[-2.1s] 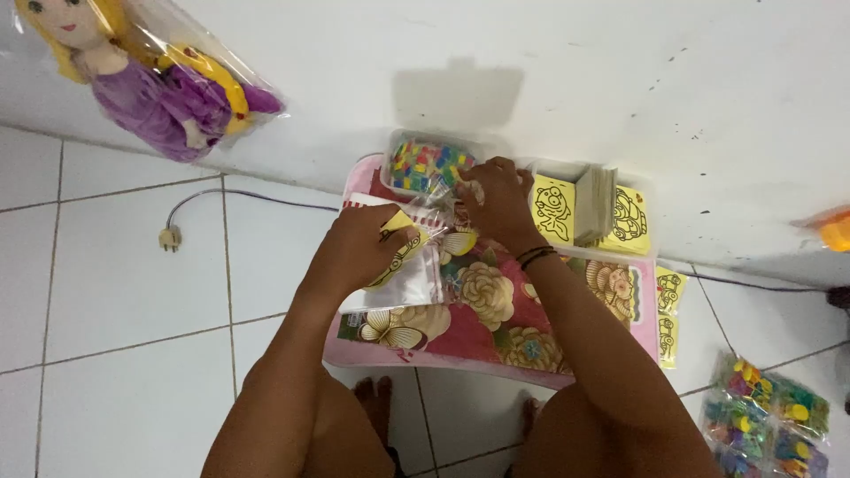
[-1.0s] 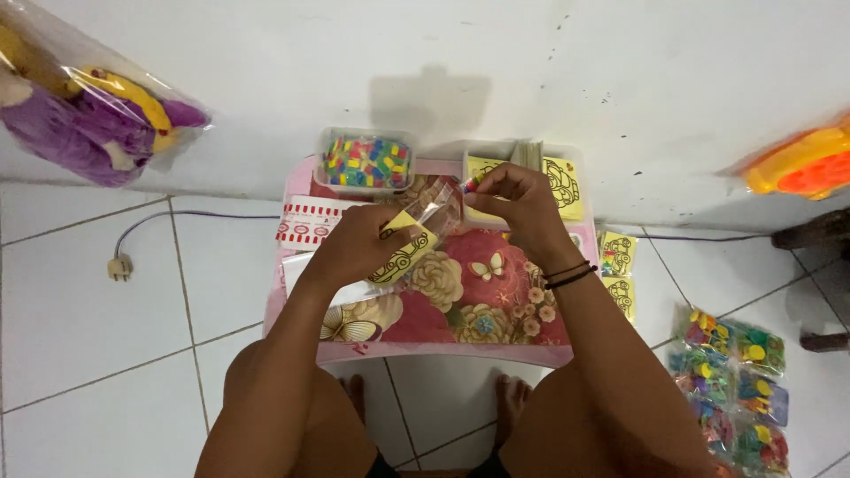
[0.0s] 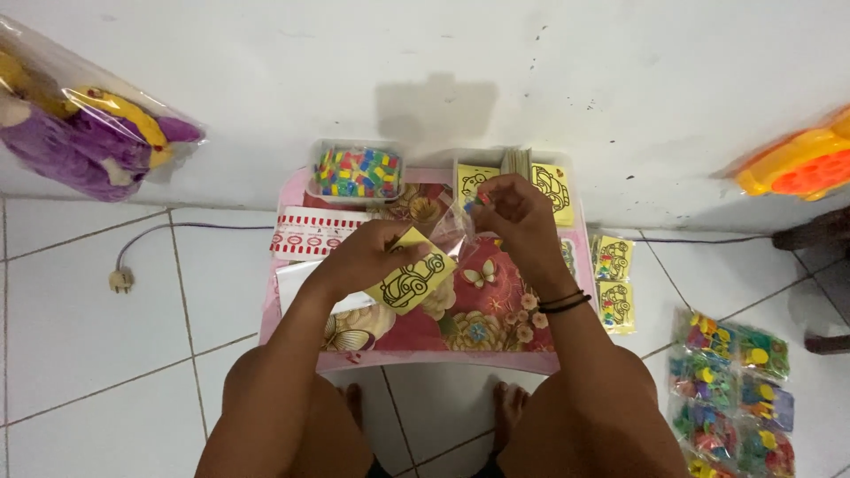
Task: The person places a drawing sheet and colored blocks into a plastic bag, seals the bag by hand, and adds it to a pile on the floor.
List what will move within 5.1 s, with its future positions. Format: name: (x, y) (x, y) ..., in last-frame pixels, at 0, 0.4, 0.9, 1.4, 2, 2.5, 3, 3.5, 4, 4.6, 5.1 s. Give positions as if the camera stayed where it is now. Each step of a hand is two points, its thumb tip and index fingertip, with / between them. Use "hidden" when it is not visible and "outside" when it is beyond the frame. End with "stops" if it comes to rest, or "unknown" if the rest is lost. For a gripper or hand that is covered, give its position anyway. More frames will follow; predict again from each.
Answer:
clear plastic bag with yellow car drawing sheet: (414, 267) (410, 271) (405, 276) (400, 277) (403, 278) (402, 282) (404, 283) (411, 288) (411, 291) (429, 269) (441, 256)
handful of small colored blocks: (475, 203) (478, 216) (474, 225) (467, 230) (455, 237) (440, 245) (436, 248) (433, 257) (429, 258) (424, 258) (423, 247)
left hand: (420, 245)/(420, 258) (422, 248)/(417, 236) (412, 249)/(403, 268) (404, 252)/(403, 264) (412, 253)/(404, 274) (413, 252)/(400, 273) (416, 262)/(406, 276) (423, 270)/(412, 282) (428, 270)/(429, 256) (411, 238)/(412, 239) (415, 248)/(413, 228)
right hand: (475, 209)/(479, 188) (479, 216)/(474, 207) (476, 224)/(468, 216) (466, 228)/(458, 222) (461, 239)/(457, 238) (465, 234)/(454, 239) (464, 237)/(460, 231) (455, 252)/(451, 243) (434, 257)/(446, 229) (446, 257)/(441, 236) (452, 240)/(462, 230)

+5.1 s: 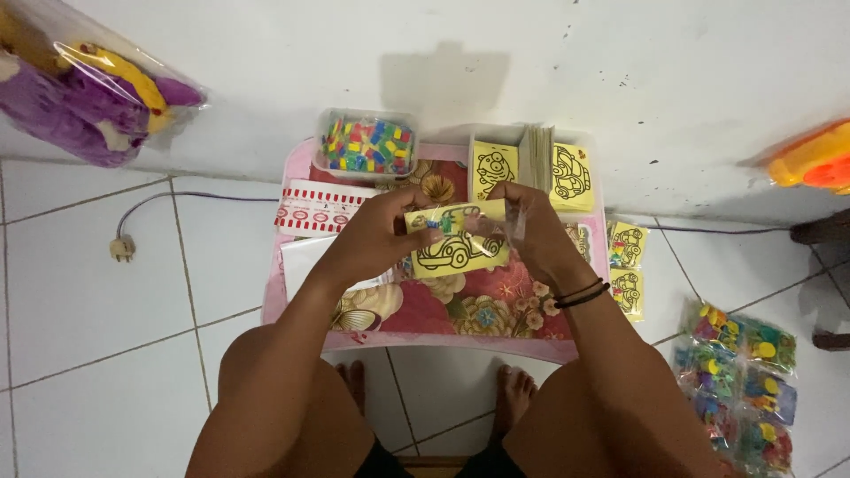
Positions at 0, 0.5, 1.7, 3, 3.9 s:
clear plastic bag with yellow car drawing sheet: (458, 239) (457, 241) (384, 169) (419, 229) (432, 240)
handful of small colored blocks: (440, 228) (435, 227) (351, 178) (394, 222) (410, 228)
left hand: (432, 230)/(431, 208) (432, 230)/(432, 211) (358, 193)/(358, 167) (405, 234)/(398, 193) (409, 231)/(414, 224)
right hand: (471, 223)/(482, 213) (463, 224)/(464, 216) (442, 213)/(444, 180) (517, 153)/(507, 163) (497, 210)/(487, 203)

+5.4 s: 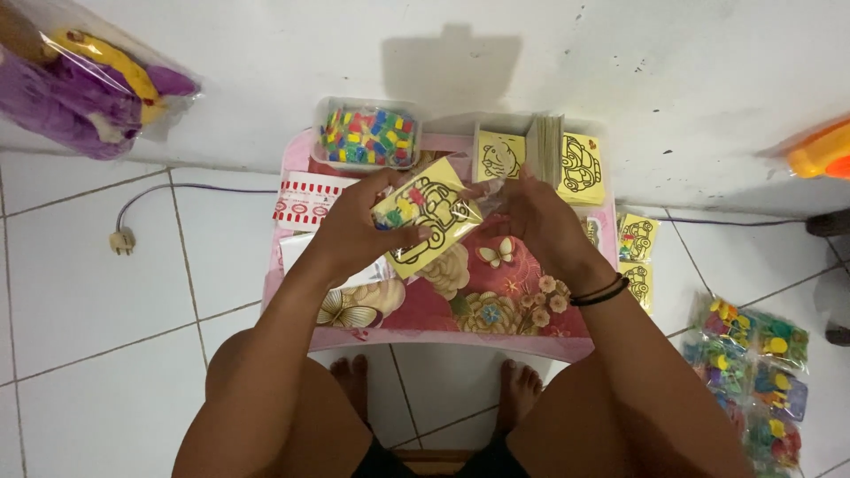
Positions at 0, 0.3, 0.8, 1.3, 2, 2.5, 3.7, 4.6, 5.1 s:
clear plastic bag with yellow car drawing sheet: (430, 215) (422, 208) (403, 199) (388, 188) (393, 175) (433, 198) (438, 234) (439, 216) (440, 220)
handful of small colored blocks: (401, 210) (392, 203) (377, 195) (356, 189) (360, 182) (408, 202) (414, 255) (418, 238) (419, 243)
left hand: (421, 232)/(410, 188) (414, 221)/(406, 179) (402, 219)/(395, 177) (381, 210)/(376, 169) (393, 202)/(376, 159) (427, 209)/(422, 187) (406, 188)/(416, 198) (397, 179)/(408, 198) (400, 178)/(409, 198)
right hand: (527, 167)/(478, 191) (508, 169)/(468, 188) (470, 177)/(439, 193) (477, 171)/(477, 171) (483, 163)/(471, 164) (478, 177)/(476, 190) (477, 197)/(476, 192) (486, 189)/(482, 189) (483, 183)/(480, 191)

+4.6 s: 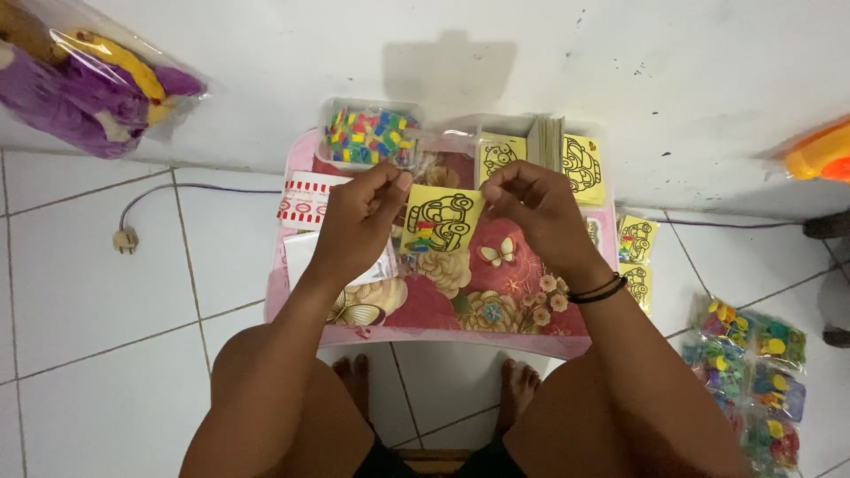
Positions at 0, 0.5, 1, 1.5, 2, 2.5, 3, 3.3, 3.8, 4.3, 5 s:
handful of small colored blocks: (421, 238) (422, 243) (432, 242) (434, 239) (431, 246) (431, 234) (434, 234) (432, 225) (433, 217) (433, 233) (439, 248)
left hand: (401, 179)/(412, 198) (404, 178)/(413, 198) (409, 182)/(417, 198) (409, 185)/(416, 199) (410, 186)/(418, 195) (403, 180)/(413, 185) (420, 189)/(399, 158) (417, 189)/(421, 166) (411, 191)/(420, 174) (415, 190)/(416, 186) (418, 194)/(421, 187)
right hand: (489, 190)/(485, 190) (486, 184)/(483, 192) (496, 178)/(494, 193) (494, 184)/(494, 184) (491, 194)/(503, 161) (498, 183)/(492, 171) (506, 179)/(495, 168) (492, 189)/(485, 164) (490, 189)/(487, 170) (487, 198)/(486, 195) (488, 190)/(489, 187)

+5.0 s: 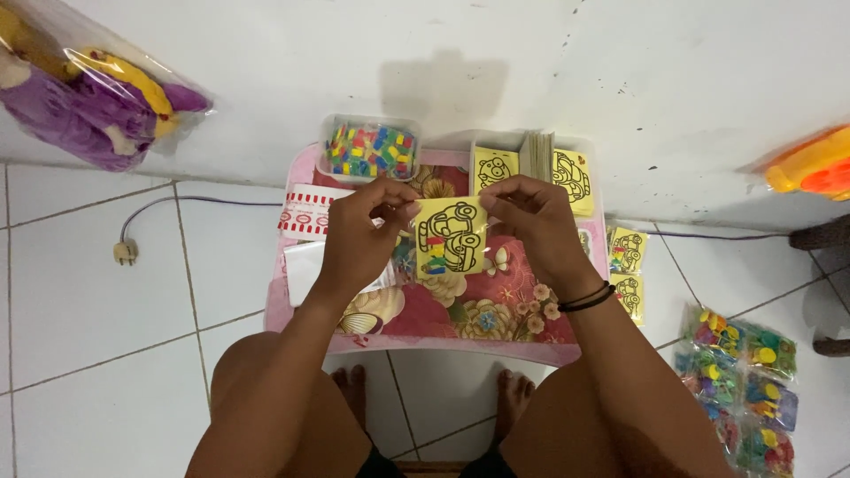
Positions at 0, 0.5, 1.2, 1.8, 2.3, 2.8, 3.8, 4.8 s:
clear plastic bag with yellow car drawing sheet: (450, 236) (444, 235) (446, 240) (442, 230) (452, 228) (484, 232) (710, 237) (586, 289)
handful of small colored blocks: (436, 256) (428, 254) (431, 260) (427, 250) (444, 251) (482, 257) (685, 254) hidden
left hand: (414, 205)/(418, 198) (409, 207)/(416, 201) (408, 203)/(412, 198) (405, 199)/(405, 183) (418, 207)/(408, 185) (439, 234)/(441, 203) (487, 308)/(506, 291) (515, 293)/(523, 292)
right hand: (482, 200)/(482, 198) (485, 199)/(481, 203) (486, 195)/(481, 203) (477, 217)/(474, 217) (483, 219)/(481, 206) (514, 221)/(509, 211) (749, 248)/(755, 225) (596, 284)/(592, 278)

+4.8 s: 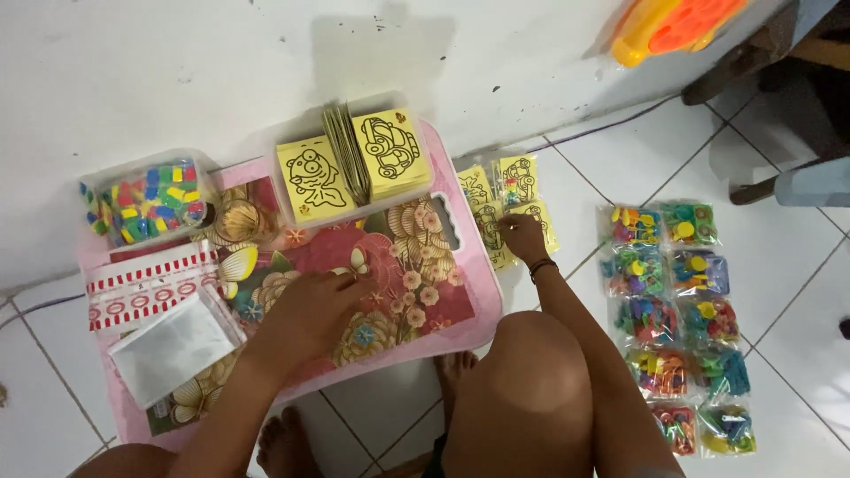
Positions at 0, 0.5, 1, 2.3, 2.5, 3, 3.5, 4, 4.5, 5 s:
clear plastic bag with yellow car drawing sheet: (497, 236) (498, 235) (500, 229) (482, 247) hidden hidden hidden hidden hidden hidden
left hand: (359, 302)/(373, 295) (350, 301)/(373, 286) (356, 302)/(372, 291) (299, 300)/(316, 282) (265, 296)/(287, 281) (250, 300)/(263, 291) (256, 310)/(274, 293) (262, 310)/(281, 290) (224, 330)/(251, 310) (183, 355)/(216, 334)
right hand: (501, 229)/(498, 224) (500, 233)/(504, 231) (493, 246)/(494, 238) (464, 193)/(465, 170) (402, 207)/(399, 180) (336, 194)/(329, 186) (344, 193)/(332, 173) (330, 195)/(337, 183) (268, 200)/(261, 187) (244, 289)/(253, 281)

